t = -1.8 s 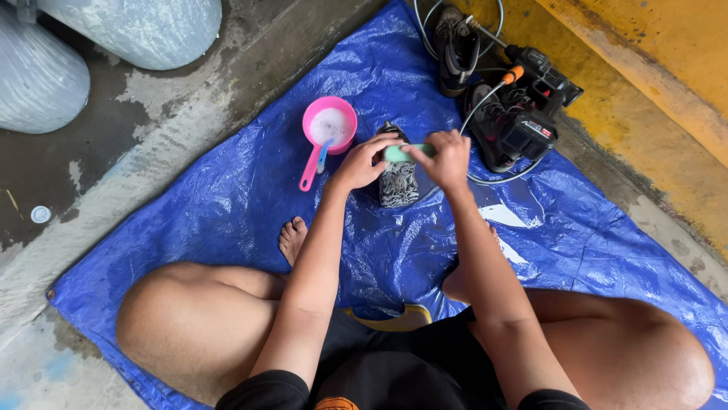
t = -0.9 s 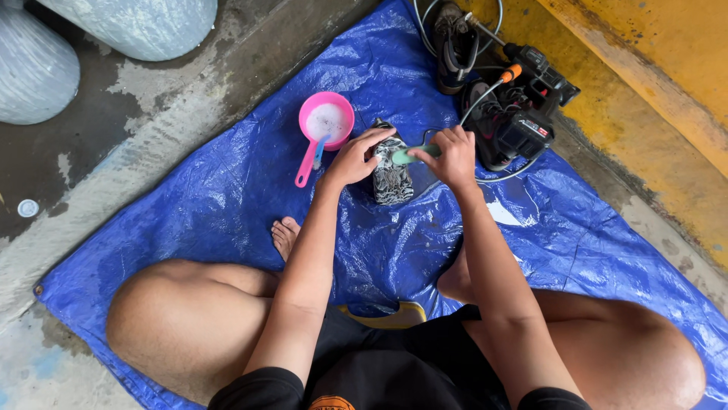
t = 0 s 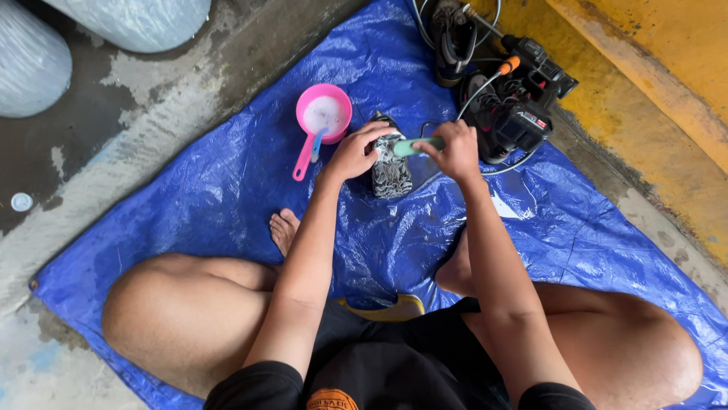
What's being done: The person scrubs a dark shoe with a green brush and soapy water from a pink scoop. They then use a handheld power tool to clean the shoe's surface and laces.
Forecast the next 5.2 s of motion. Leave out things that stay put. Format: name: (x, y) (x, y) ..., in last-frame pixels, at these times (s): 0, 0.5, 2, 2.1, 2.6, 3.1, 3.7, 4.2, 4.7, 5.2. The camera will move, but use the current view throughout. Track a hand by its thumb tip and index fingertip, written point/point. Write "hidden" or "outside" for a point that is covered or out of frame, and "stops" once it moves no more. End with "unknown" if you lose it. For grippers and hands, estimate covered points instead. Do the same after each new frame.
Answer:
green scrub brush: (416, 146) (410, 159) (395, 160) (391, 162) (396, 154) (392, 161) (393, 166) (401, 164) (392, 167) (390, 163)
left hand: (379, 151)/(398, 129) (378, 150)/(398, 128) (379, 150)/(393, 128) (380, 148)/(395, 127) (386, 133)/(395, 128) (384, 129)/(392, 130) (388, 145)/(395, 126) (387, 151)/(395, 126) stops
right hand: (414, 147)/(434, 140) (408, 160)/(424, 150) (390, 162)/(411, 153) (387, 166)/(406, 156) (391, 156)/(412, 149) (386, 162)/(407, 153) (387, 167)/(406, 160) (395, 165)/(415, 160) (387, 169)/(408, 162) (385, 165)/(405, 158)

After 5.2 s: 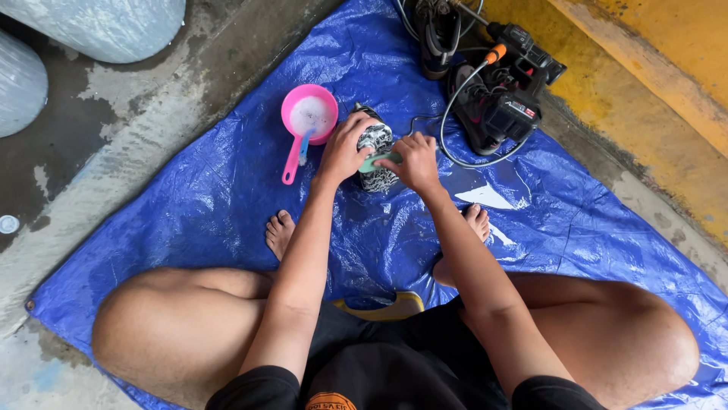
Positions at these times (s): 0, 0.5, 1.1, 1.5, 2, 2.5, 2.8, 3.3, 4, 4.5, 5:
green scrub brush: (380, 161) (379, 176) (389, 159) (391, 158) (387, 161) (389, 168) (391, 160) (392, 159) (393, 169) (392, 158) (395, 159)
right hand: (375, 163)/(395, 155) (375, 178)/(390, 166) (383, 161)/(405, 153) (385, 161)/(406, 153) (382, 163)/(403, 156) (385, 170)/(403, 159) (385, 162)/(407, 155) (387, 162)/(407, 153) (389, 173)/(407, 163) (389, 161)/(409, 152) (392, 163)/(411, 153)

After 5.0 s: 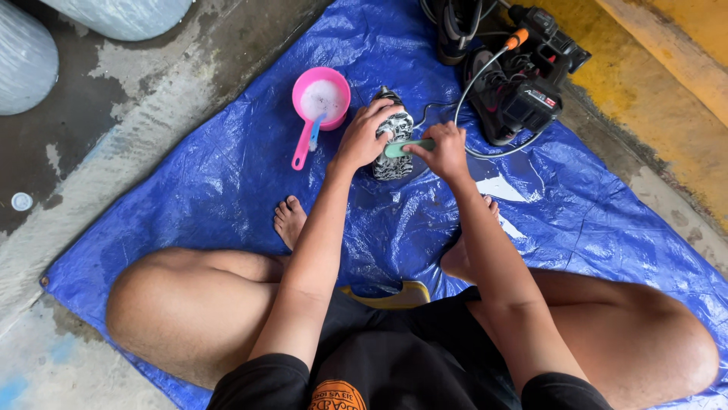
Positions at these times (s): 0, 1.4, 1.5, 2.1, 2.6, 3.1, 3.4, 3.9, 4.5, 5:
green scrub brush: (407, 147) (415, 159) (411, 159) (417, 142) (417, 129) (413, 152) (417, 133) (414, 129) (409, 150) (409, 144)
right hand: (404, 151)/(425, 141) (411, 162)/(429, 151) (409, 161)/(426, 152) (413, 146)/(433, 135) (412, 133)/(435, 124) (410, 158)/(429, 146) (411, 137)/(436, 128) (407, 132)/(434, 126) (403, 153)/(427, 147) (403, 146)/(427, 142)

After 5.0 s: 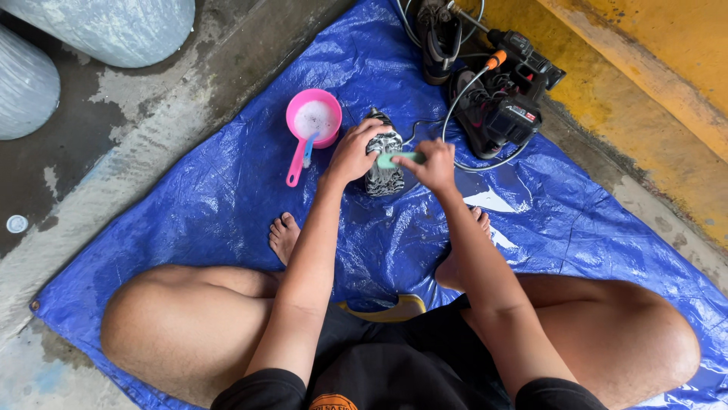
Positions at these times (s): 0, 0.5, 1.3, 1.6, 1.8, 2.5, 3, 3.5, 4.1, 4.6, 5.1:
green scrub brush: (399, 159) (399, 154) (406, 149) (401, 153) (400, 151) (409, 140) (405, 140) (401, 146) (401, 157) (390, 179) (410, 164)
left hand: (377, 154)/(394, 130) (375, 153)/(392, 129) (375, 154)/(391, 128) (376, 153)/(392, 128) (377, 153)/(394, 129) (379, 155)/(394, 130) (381, 155)/(396, 129) (379, 163)/(398, 130) (363, 156)/(393, 128) (375, 158)/(393, 128) (385, 176)/(382, 140)
right hand: (394, 161)/(416, 157) (393, 156)/(415, 154) (401, 150)/(424, 147) (395, 155)/(420, 147) (393, 153)/(420, 146) (402, 141)/(426, 137) (400, 140)/(425, 139) (397, 146)/(421, 143) (395, 160)/(417, 153) (386, 182)/(404, 172) (403, 160)/(415, 168)

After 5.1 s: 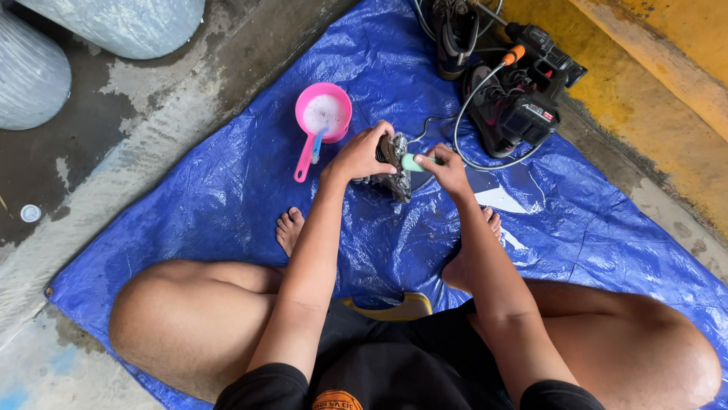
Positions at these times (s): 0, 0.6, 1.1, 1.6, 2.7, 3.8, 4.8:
dark soapy shoe: (389, 165) (397, 175) (398, 180) (402, 170) (411, 163) (406, 163) (404, 163)
green scrub brush: (421, 162) (429, 154) (416, 162) (418, 152) (433, 129) (417, 139) (420, 138)
left hand: (396, 175)/(394, 137) (407, 188)/(416, 149) (406, 192)/(411, 160) (415, 174)/(412, 128) (425, 160)/(401, 132) (420, 160)/(399, 136) (412, 158)/(397, 120)
right hand: (414, 157)/(426, 166) (417, 148)/(445, 147) (401, 160)/(429, 153) (405, 147)/(435, 143) (425, 120)/(456, 126) (407, 132)/(438, 133) (414, 129)/(439, 137)

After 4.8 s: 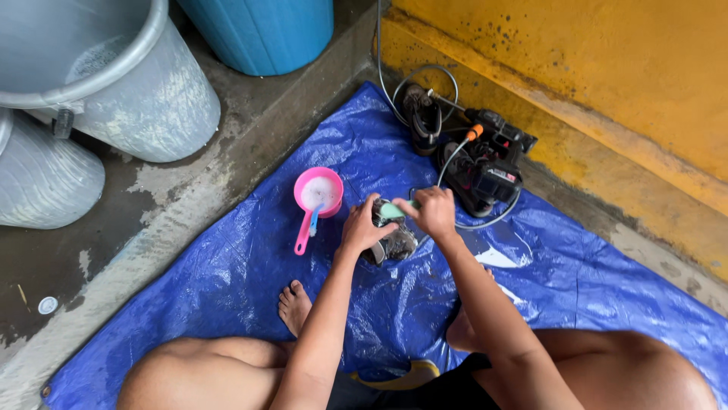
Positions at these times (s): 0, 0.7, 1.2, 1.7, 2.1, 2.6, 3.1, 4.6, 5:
dark soapy shoe: (390, 231) (387, 233) (383, 230) (380, 225) (378, 226) (378, 227) (379, 226) (375, 228) (372, 228)
green scrub brush: (400, 208) (406, 208) (402, 208) (391, 210) (396, 208) (390, 210) (401, 215) (385, 214) (380, 211)
left hand: (396, 227)/(380, 195) (391, 226)/(372, 197) (388, 223)/(366, 197) (387, 215)/(362, 194) (383, 217)/(356, 195) (381, 215)/(358, 196) (385, 221)/(357, 195) (380, 222)/(352, 196) (378, 222)/(351, 197)
right hand: (394, 202)/(417, 206) (402, 203)/(421, 214) (400, 199)/(414, 215) (391, 201)/(401, 218) (398, 197)/(405, 218) (388, 206)/(400, 214) (400, 212)/(412, 229) (386, 208)/(393, 221) (382, 206)/(391, 221)

